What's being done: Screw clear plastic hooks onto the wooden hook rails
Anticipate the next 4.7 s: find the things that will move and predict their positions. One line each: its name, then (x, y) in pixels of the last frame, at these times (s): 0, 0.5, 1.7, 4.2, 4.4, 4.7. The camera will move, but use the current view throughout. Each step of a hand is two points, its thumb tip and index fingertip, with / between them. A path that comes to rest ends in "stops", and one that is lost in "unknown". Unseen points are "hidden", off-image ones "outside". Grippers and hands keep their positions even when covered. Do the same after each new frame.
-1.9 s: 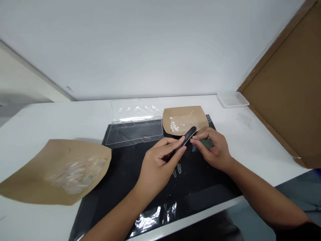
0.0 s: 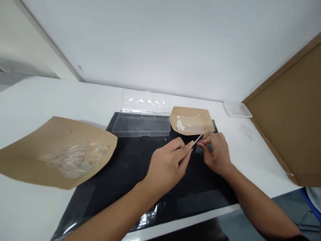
black nail file: (195, 142) (194, 141) (191, 146) (180, 157) stops
small clear plastic tip: (198, 141) (198, 139) (201, 138) (203, 145) (201, 149) (198, 152)
right hand: (199, 141)/(201, 145) (200, 139)/(203, 143) (199, 140)/(203, 143) (203, 149)/(208, 151) (203, 153)/(206, 152) (201, 157)/(203, 155)

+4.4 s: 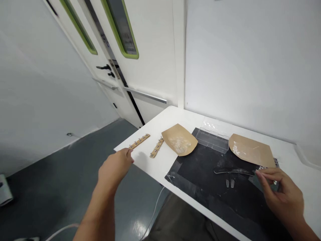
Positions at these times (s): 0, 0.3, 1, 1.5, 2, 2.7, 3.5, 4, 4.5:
wooden rail with metal pegs: (157, 147) (157, 147) (158, 148) (152, 157) (215, 175) (217, 169) (215, 170) stops
small clear plastic tip: (256, 171) (253, 172) (250, 174) (249, 172) (244, 172) (229, 167) (225, 167) (230, 167) (271, 163)
right hand: (258, 174)/(262, 177) (255, 176)/(258, 178) (251, 176)/(254, 178) (252, 174)/(254, 177) (249, 175)/(250, 177) (233, 171)/(231, 166) (228, 168)/(225, 166) (233, 169)/(230, 167) (274, 165)/(271, 163)

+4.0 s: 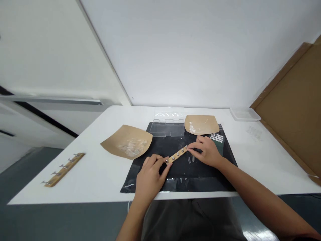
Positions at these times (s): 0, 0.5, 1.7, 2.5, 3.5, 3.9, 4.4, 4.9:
wooden rail with metal pegs: (177, 155) (177, 156) (180, 164) (184, 168) stops
small clear plastic tip: (187, 147) (214, 130) hidden hidden hidden hidden hidden hidden
left hand: (170, 162)/(168, 160) (171, 163)/(169, 162) (171, 173)/(172, 169) (172, 176)/(174, 167) (37, 208)/(48, 201) (67, 207)/(63, 189) (91, 203)/(69, 192) (104, 183)/(105, 182)
right hand: (189, 148)/(187, 148) (216, 131)/(214, 130) (236, 125)/(236, 131) (223, 130)/(221, 127) (221, 132)/(221, 126) stops

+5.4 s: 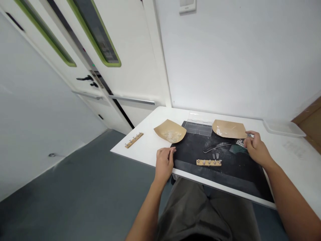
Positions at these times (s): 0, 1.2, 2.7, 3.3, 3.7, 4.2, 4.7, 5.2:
right hand: (246, 138)/(246, 132) (244, 140)/(244, 134) (240, 140)/(246, 142) (228, 153)/(223, 154) (226, 158)/(219, 159) (226, 158)/(219, 156) (227, 150)/(227, 146) (228, 148)/(230, 148)

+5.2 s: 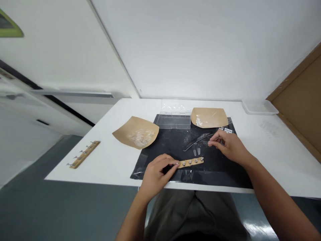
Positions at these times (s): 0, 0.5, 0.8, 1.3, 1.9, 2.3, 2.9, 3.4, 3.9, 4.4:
wooden rail with metal pegs: (190, 163) (190, 162) (190, 162) (191, 162) (184, 165) (183, 166) (186, 164) stops
small clear plastic tip: (209, 143) (206, 144) (207, 145) (198, 149) (172, 159) (171, 161) (172, 164) (173, 164) (173, 159) (173, 159)
left hand: (177, 164)/(180, 165) (177, 164)/(181, 162) (176, 164)/(179, 158) (176, 164)/(178, 161) (172, 167)/(174, 163) (171, 166)/(174, 164) (171, 167)/(173, 167) (170, 168)/(174, 167) (171, 167)/(177, 163) (170, 166)/(179, 161)
right hand: (209, 143)/(212, 143) (207, 145)/(207, 145) (207, 145)/(206, 141) (197, 151)/(199, 150) (172, 160)/(173, 159) (172, 161)/(172, 160) (171, 170)/(170, 162) (171, 171)/(171, 163) (173, 164)/(170, 157) (174, 164)/(170, 158)

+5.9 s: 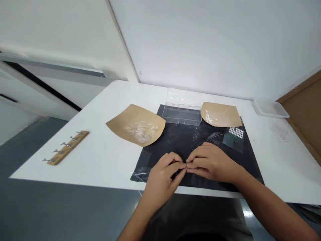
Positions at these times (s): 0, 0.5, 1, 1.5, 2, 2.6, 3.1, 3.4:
wooden rail with metal pegs: hidden (191, 165) (196, 166) (196, 165) (194, 166) (193, 167) (200, 167) (200, 166)
small clear plastic tip: (187, 165) (188, 164) (195, 166) (197, 166) (195, 166) (195, 166) stops
left hand: (184, 167)/(188, 169) (185, 167)/(189, 168) (185, 166)/(189, 167) (185, 167)/(188, 168) (185, 166)/(189, 167) (190, 171)/(195, 165) (192, 170)/(195, 162) (192, 168)/(195, 162)
right hand: (188, 170)/(191, 169) (190, 170)/(194, 168) (197, 170)/(200, 168) (198, 170)/(201, 167) (195, 171)/(198, 168) (194, 171)/(198, 168) (196, 174)/(197, 167) (196, 173)/(197, 166)

